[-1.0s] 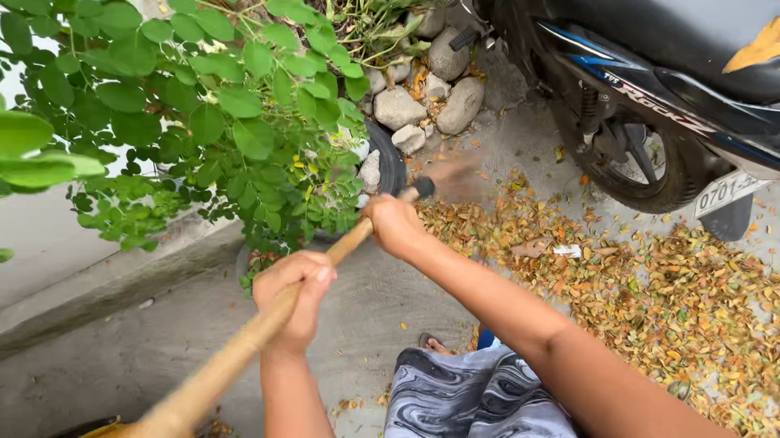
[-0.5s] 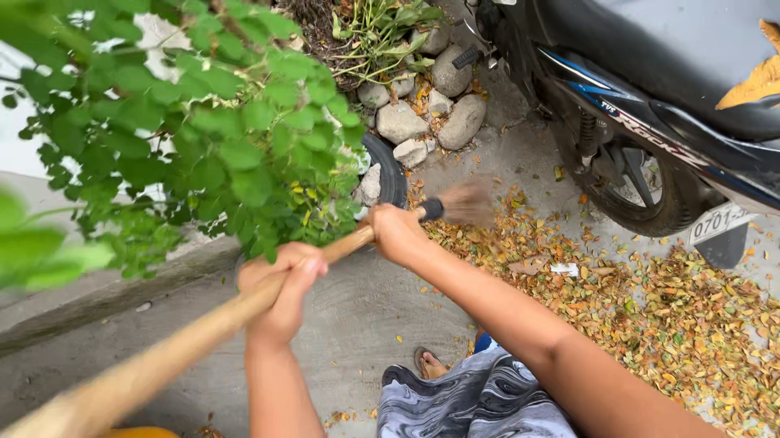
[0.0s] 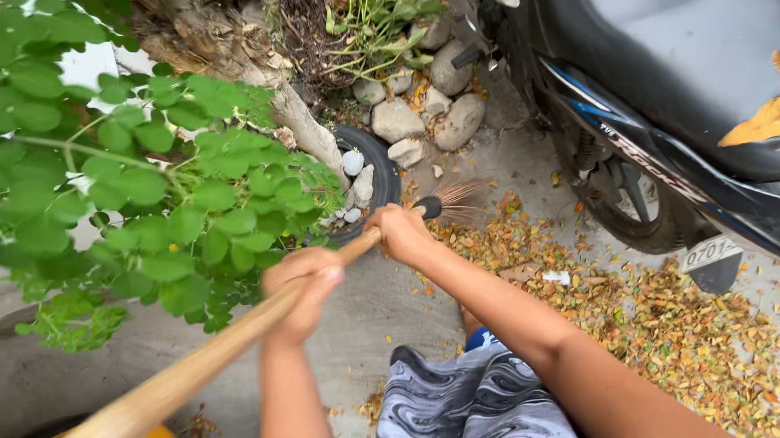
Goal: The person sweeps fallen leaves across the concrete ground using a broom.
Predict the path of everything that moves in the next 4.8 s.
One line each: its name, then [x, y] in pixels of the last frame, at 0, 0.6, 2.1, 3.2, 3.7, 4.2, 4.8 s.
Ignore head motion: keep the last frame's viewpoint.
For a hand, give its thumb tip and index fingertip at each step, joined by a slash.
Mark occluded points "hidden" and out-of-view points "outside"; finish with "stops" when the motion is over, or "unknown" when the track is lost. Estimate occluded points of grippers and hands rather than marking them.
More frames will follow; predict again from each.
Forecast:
wooden-handled broom: [350, 252] [385, 226] [269, 431] [291, 435] outside [374, 399] [400, 345]
pile of dry fallen leaves: [652, 322] [652, 322] outside outside outside outside outside
left hand: [336, 274]/[336, 274] [387, 246]/[377, 253] outside outside outside [329, 425]/[340, 430] [389, 373]/[387, 381]
right hand: [380, 241]/[368, 232] [404, 217]/[399, 208] [314, 370]/[305, 368] [327, 386]/[322, 380] [315, 382]/[310, 379] [421, 376]/[421, 370] [429, 328]/[428, 321]

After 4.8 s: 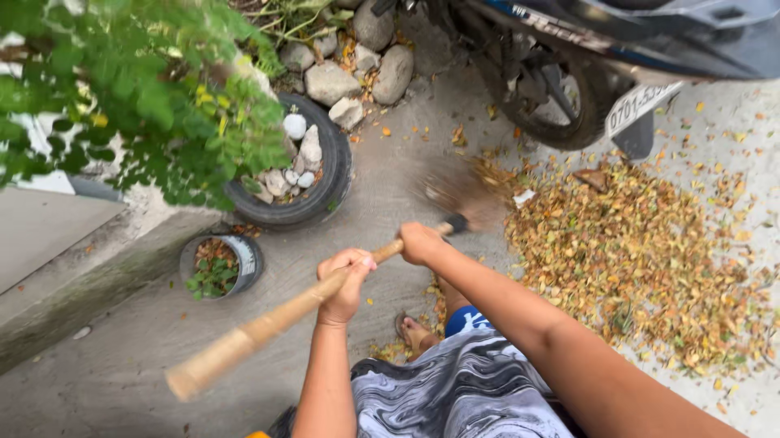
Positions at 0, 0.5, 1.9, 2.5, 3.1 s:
wooden-handled broom: [375, 257] [342, 173] [479, 94] [570, 104] [505, 258]
white paper scrap: [524, 197] [693, 275] stops
left hand: [367, 259]/[367, 269] [366, 179]/[361, 186] [519, 72]/[506, 74] [638, 56]/[616, 53] [584, 266]/[558, 252]
right hand: [402, 249]/[401, 244] [337, 177]/[334, 172] [455, 105]/[459, 103] [537, 140]/[558, 140] [464, 253]/[455, 265]

